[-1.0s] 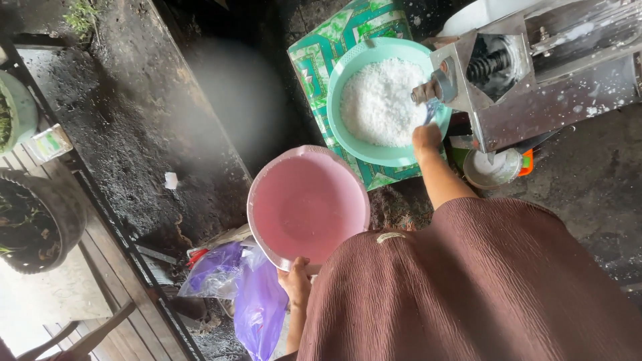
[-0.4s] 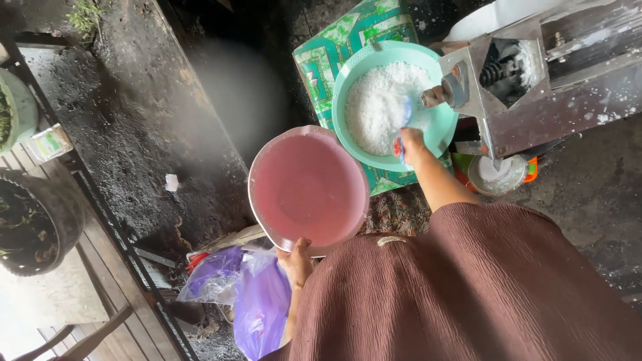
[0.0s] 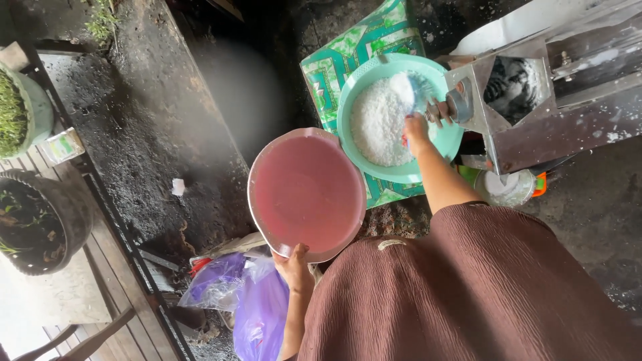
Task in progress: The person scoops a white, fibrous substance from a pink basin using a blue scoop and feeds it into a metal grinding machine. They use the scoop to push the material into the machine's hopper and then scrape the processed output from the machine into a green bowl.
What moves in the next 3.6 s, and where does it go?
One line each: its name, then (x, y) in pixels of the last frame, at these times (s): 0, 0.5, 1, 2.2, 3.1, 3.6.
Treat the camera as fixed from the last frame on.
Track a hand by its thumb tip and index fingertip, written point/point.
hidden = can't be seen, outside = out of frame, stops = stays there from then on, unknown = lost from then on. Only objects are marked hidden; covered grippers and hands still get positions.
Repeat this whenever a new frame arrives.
pink plastic basin: (306, 195) (305, 189) (305, 189) (312, 197) (281, 229) (318, 256)
blue plastic scoop: (416, 101) (408, 151) (400, 121) (419, 143) (466, 296) (495, 318)
left hand: (308, 246)/(286, 234) (306, 240)/(283, 227) (308, 241)/(282, 228) (312, 247)/(290, 237) (269, 276)/(256, 269) (305, 298)/(294, 291)
right hand: (407, 116)/(404, 120) (402, 161)/(402, 159) (398, 132)/(394, 138) (412, 165)/(417, 168) (457, 314)/(457, 313) (483, 336)/(481, 332)

